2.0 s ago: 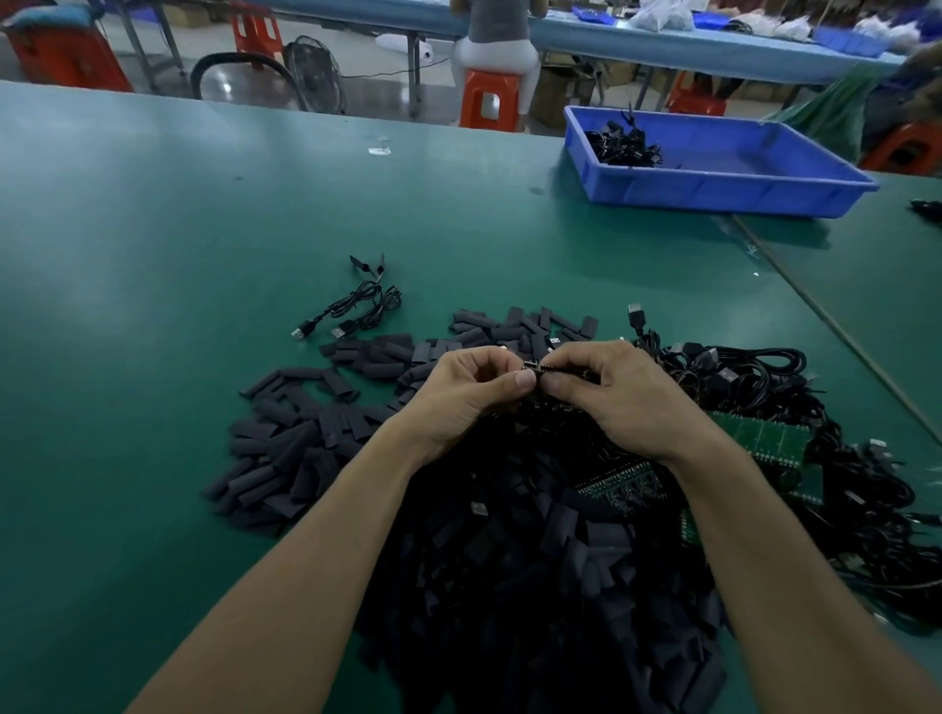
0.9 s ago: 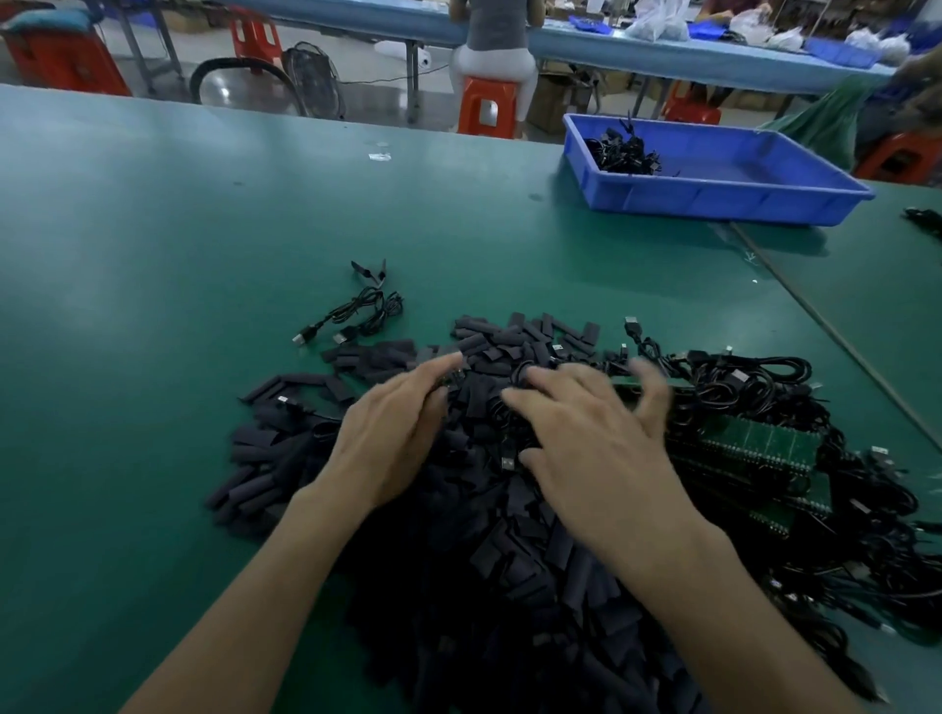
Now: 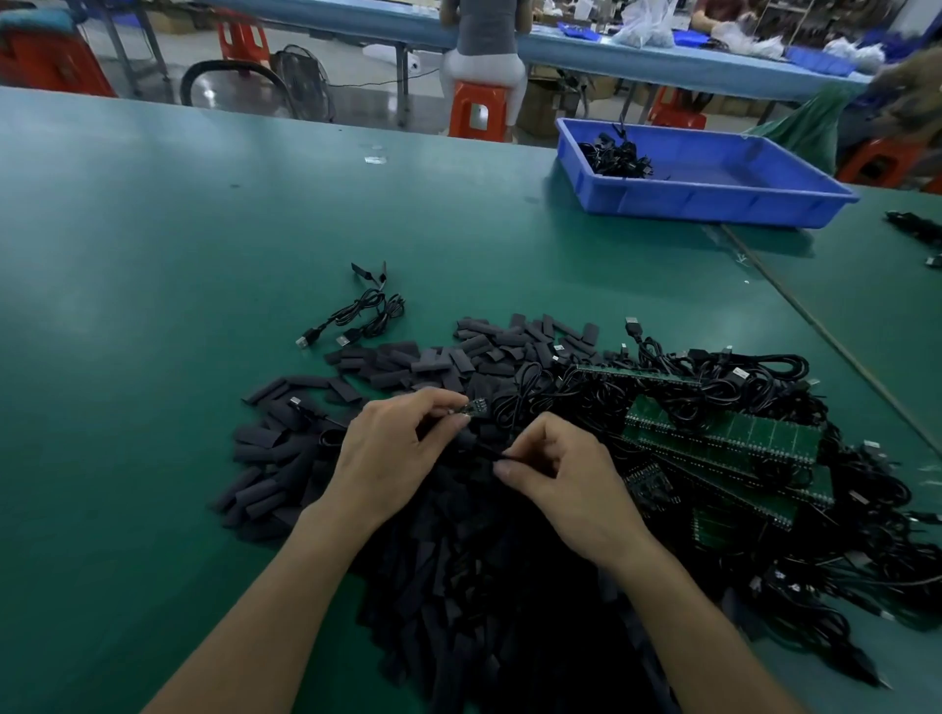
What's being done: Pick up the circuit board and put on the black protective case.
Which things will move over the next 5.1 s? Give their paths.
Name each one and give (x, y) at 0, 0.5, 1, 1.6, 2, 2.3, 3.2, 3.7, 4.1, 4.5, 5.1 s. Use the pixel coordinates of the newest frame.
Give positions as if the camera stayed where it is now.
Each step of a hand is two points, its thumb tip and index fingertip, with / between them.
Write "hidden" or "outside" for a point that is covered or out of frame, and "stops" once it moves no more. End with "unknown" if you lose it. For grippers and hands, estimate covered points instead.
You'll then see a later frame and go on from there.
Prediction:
small circuit board with USB cable: (471, 408) (475, 419) (482, 421) (486, 426) (488, 431) (488, 434) (493, 439) (496, 442) (494, 440) (506, 443) (504, 449)
black protective sleeve: (505, 456) (514, 473) (525, 436) (516, 436) (528, 434) (533, 437) (528, 444) (527, 447) stops
left hand: (461, 417)/(462, 399) (464, 427)/(464, 413) (467, 428)/(471, 410) (472, 436)/(475, 416) (474, 439)/(476, 411) (475, 441)/(477, 423) (479, 444)/(484, 426) (484, 443)/(491, 426) (493, 449)/(501, 428) (496, 437)/(489, 443) (493, 448)/(496, 457)
right hand: (494, 465)/(510, 459) (492, 488)/(487, 471) (509, 443)/(508, 439) (521, 435)/(506, 429) (523, 443)/(518, 413) (530, 443)/(519, 422) (517, 445)/(515, 435) (503, 456)/(511, 429) (502, 458)/(505, 435) (520, 446)/(516, 435) (514, 451)/(510, 440)

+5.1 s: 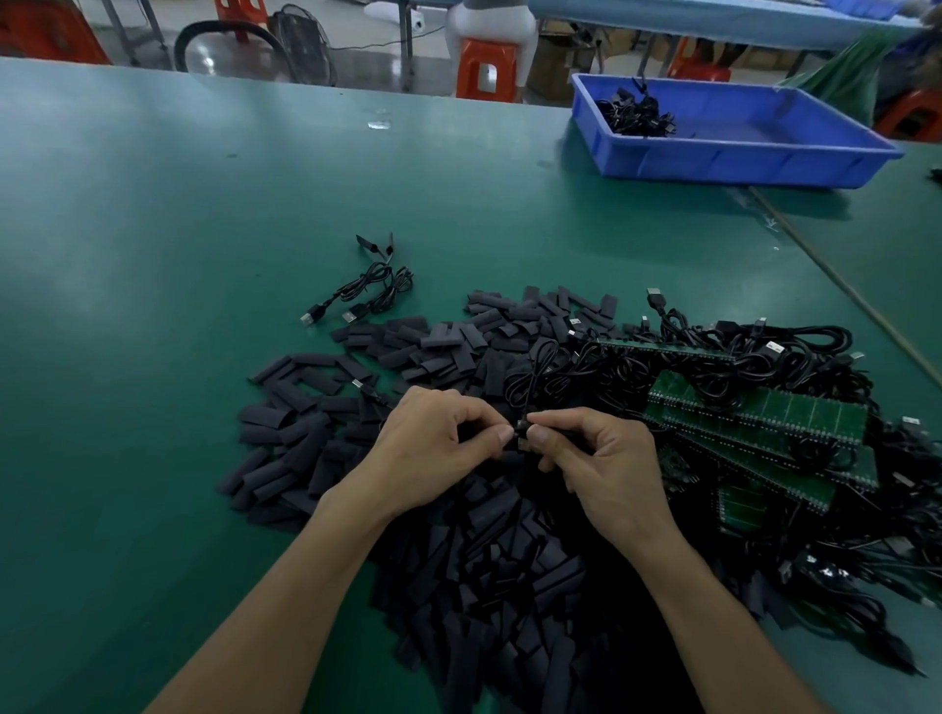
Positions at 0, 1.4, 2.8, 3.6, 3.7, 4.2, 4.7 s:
small circuit board with USB cable: (520, 428) (494, 397) (365, 286) stops
black protective sleeve: (545, 433) (536, 393) (391, 242) stops
circuit board strip with cables: (655, 349) (655, 349) (622, 368) (620, 367) (620, 366) (592, 358) (643, 359)
small circuit board with USB cable: hidden hidden (571, 371) (577, 364) (576, 362) (430, 215) (470, 357)
left hand: (507, 427)/(511, 436) (490, 401)/(481, 387) (585, 386)/(594, 356) (582, 379)/(571, 379) (582, 374)/(579, 377) (428, 207)/(445, 223) (472, 366)/(479, 316)
right hand: (530, 430)/(526, 419) (559, 398)/(574, 392) (589, 377)/(589, 361) (578, 377)/(583, 383) (584, 376)/(589, 383) (593, 356)/(586, 336) (494, 453)/(485, 428)

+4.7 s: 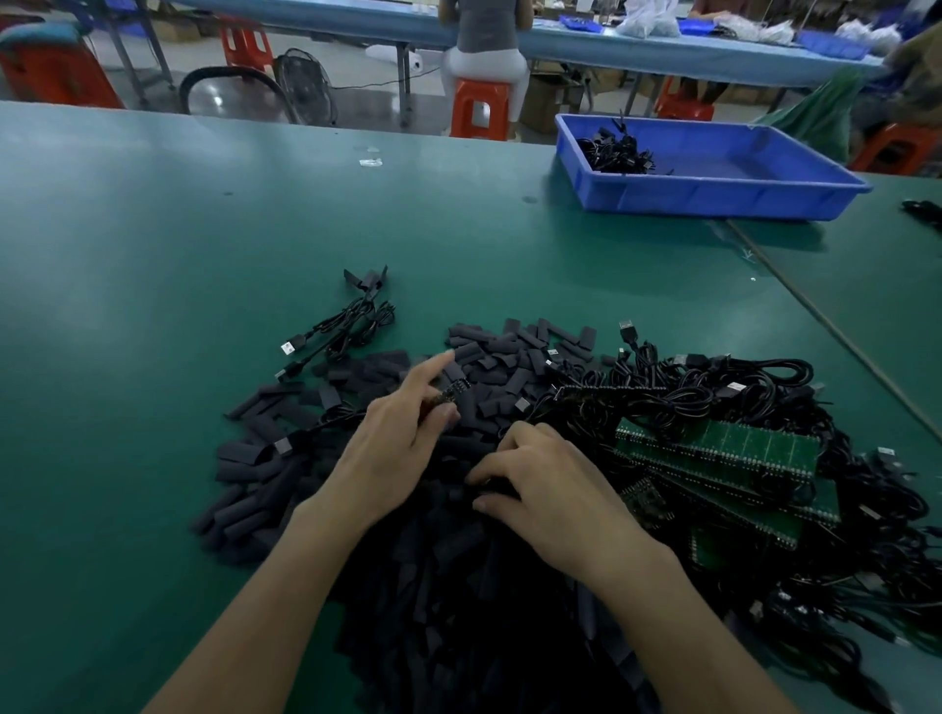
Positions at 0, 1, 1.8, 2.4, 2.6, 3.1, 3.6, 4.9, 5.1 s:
small circuit board with USB cable: (445, 392) (491, 430) (493, 434) (494, 439) stops
left hand: (447, 401)/(454, 351) (481, 433)/(488, 418) (480, 438)/(489, 417) (485, 444)/(491, 426) (488, 440)/(481, 422) (489, 444)/(477, 438) (482, 439)/(478, 435) (485, 445)/(476, 446) (482, 447)/(477, 449)
right hand: (466, 489)/(458, 464) (515, 441)/(516, 418) (511, 448)/(510, 424) (507, 451)/(504, 429) (506, 451)/(502, 431) (504, 455)/(500, 430) (512, 449)/(505, 432) (501, 453)/(499, 431) (502, 452)/(501, 438)

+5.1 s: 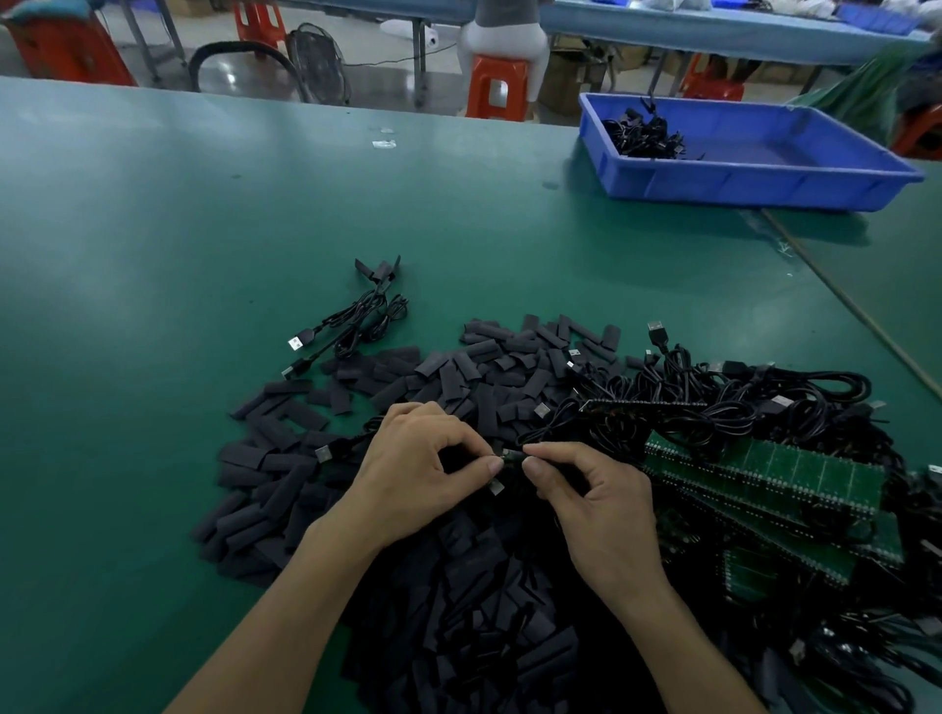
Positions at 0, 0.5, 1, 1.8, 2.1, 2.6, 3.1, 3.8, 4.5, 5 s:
circuit board strip with cables: (643, 405) (643, 405) (643, 405) (605, 403) (621, 416) (616, 395) (629, 394) (618, 407) (609, 406) (609, 406)
small circuit board with USB cable: (509, 458) (504, 455) (495, 445) (398, 304) (366, 268) (367, 320) stops
black protective sleeve: (543, 464) (535, 453) (523, 436) (418, 277) (364, 229) (388, 272) stops
small circuit board with USB cable: hidden hidden hidden hidden hidden (583, 387) (588, 392) (565, 386) (462, 384) (474, 403)
left hand: (501, 458)/(495, 460) (500, 455)/(500, 456) (498, 451)/(496, 444) (387, 305)/(391, 310) (344, 277)/(350, 271) (568, 369)/(573, 370) (589, 404)/(585, 408) (567, 365)/(580, 381) (450, 392)/(466, 338) (455, 414)/(463, 397)
right hand: (523, 464)/(522, 451) (525, 464)/(534, 435) (531, 463)/(545, 414) (585, 411)/(578, 354) (628, 410)/(612, 405) (608, 384)/(602, 399) (602, 392)/(601, 398) (606, 408)/(601, 402) (516, 460)/(504, 420) (499, 462)/(497, 447)

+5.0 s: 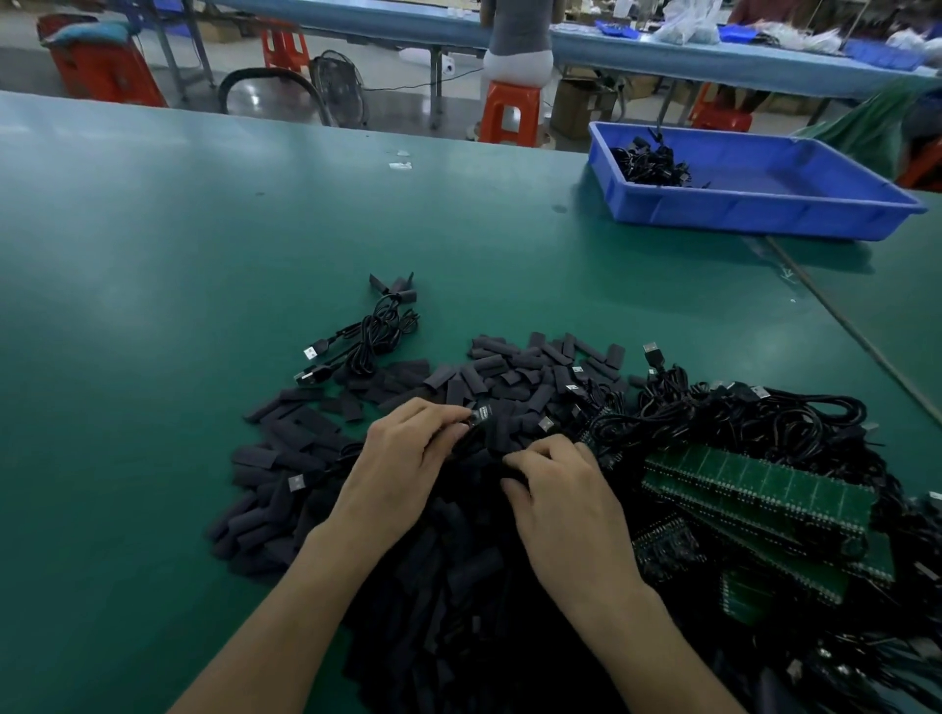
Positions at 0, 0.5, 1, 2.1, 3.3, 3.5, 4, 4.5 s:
small circuit board with USB cable: (478, 415) (493, 435) (500, 449) (498, 456) (495, 447) (498, 447) (505, 446) (499, 457)
black protective sleeve: (505, 468) (531, 452) (537, 457) (533, 462) (530, 456) (531, 451) (535, 456) (540, 459)
left hand: (460, 424)/(468, 409) (474, 439)/(483, 425) (479, 452)/(486, 436) (477, 450)/(491, 444) (481, 429)/(488, 436) (486, 431)/(495, 439) (503, 447)/(493, 438) (492, 443)/(484, 455)
right hand: (501, 473)/(499, 458) (531, 463)/(523, 435) (530, 469)/(530, 440) (523, 475)/(521, 439) (521, 466)/(518, 439) (522, 462)/(520, 437) (522, 462)/(516, 443) (517, 472)/(520, 434)

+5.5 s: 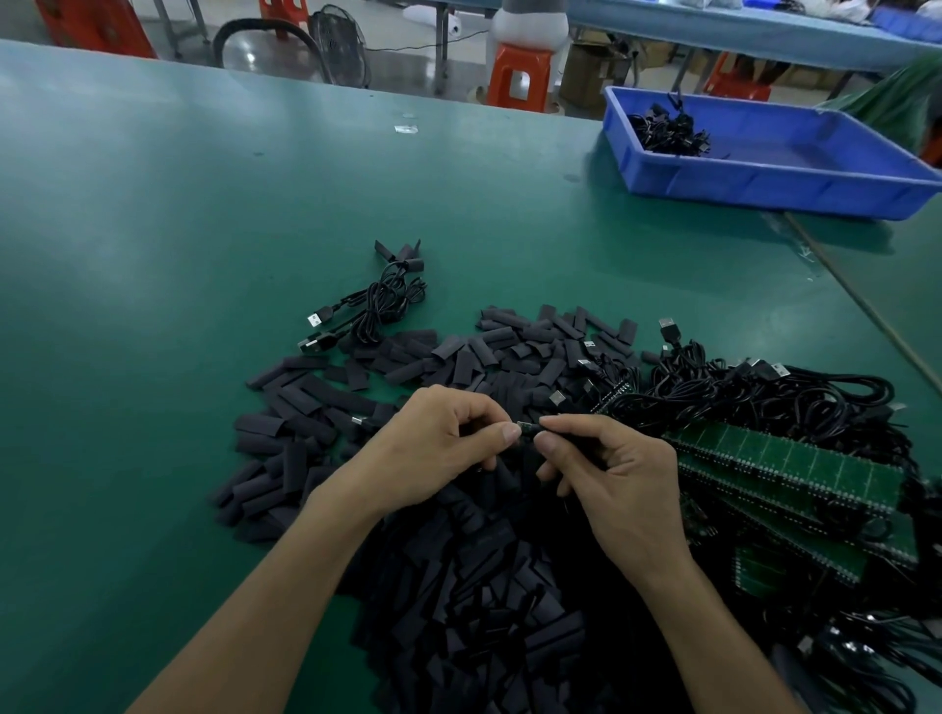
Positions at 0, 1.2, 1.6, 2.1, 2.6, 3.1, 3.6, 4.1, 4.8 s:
black protective sleeve: (562, 437) (558, 443) (559, 444) (557, 448) (553, 445) (558, 450) (555, 453) (545, 427) (533, 421)
right hand: (543, 440)/(539, 423) (535, 450)/(533, 425) (538, 444)/(535, 423) (529, 454)/(529, 429) (524, 454)/(527, 424) (535, 451)/(534, 430) (527, 458)/(526, 431) (541, 444)/(568, 393) (535, 443)/(543, 393)

